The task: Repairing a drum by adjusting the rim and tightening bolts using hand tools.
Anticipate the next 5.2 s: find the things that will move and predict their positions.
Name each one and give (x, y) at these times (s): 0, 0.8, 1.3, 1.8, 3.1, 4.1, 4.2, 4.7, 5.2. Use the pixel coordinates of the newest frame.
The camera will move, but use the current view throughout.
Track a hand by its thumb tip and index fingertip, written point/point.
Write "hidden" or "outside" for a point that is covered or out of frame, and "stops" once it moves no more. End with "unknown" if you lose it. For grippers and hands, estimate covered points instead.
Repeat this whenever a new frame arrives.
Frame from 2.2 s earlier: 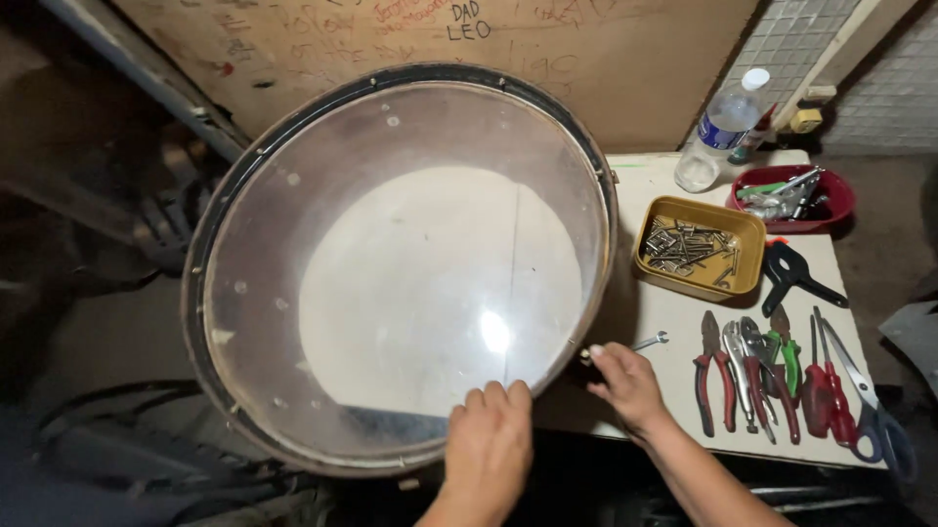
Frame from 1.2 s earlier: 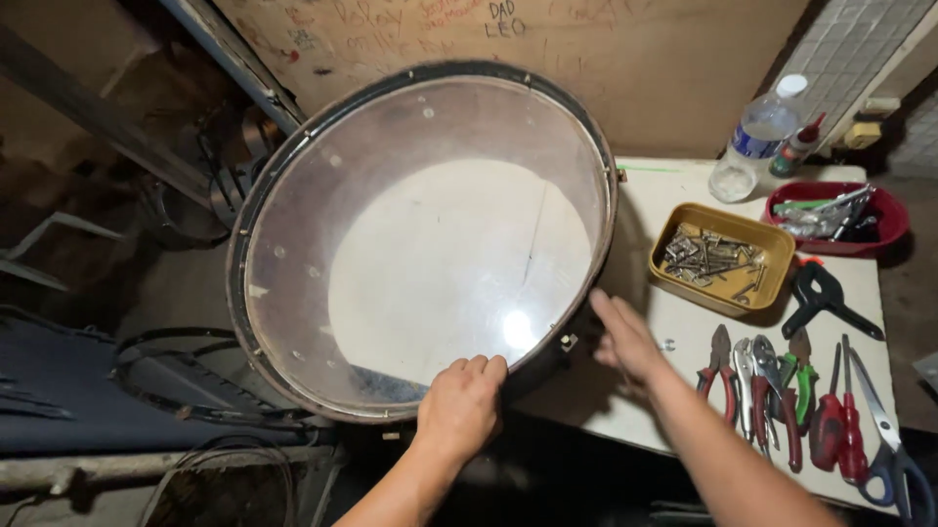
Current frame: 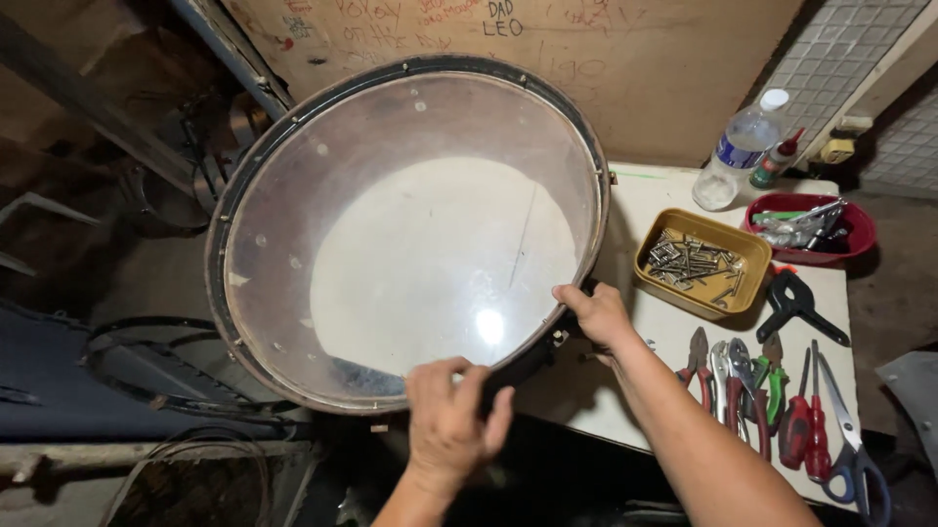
large drum with clear head and black rim: (407, 234) (386, 237) (388, 235) (390, 237) (429, 240) (426, 240) stops
left hand: (500, 384)/(480, 365) (284, 396)/(278, 375) unknown
right hand: (563, 293)/(566, 300) (582, 291)/(583, 299) (585, 290)/(586, 294) (567, 290)/(574, 300) (556, 301)/(577, 308) (564, 352)/(562, 343) (567, 350)/(562, 344) stops

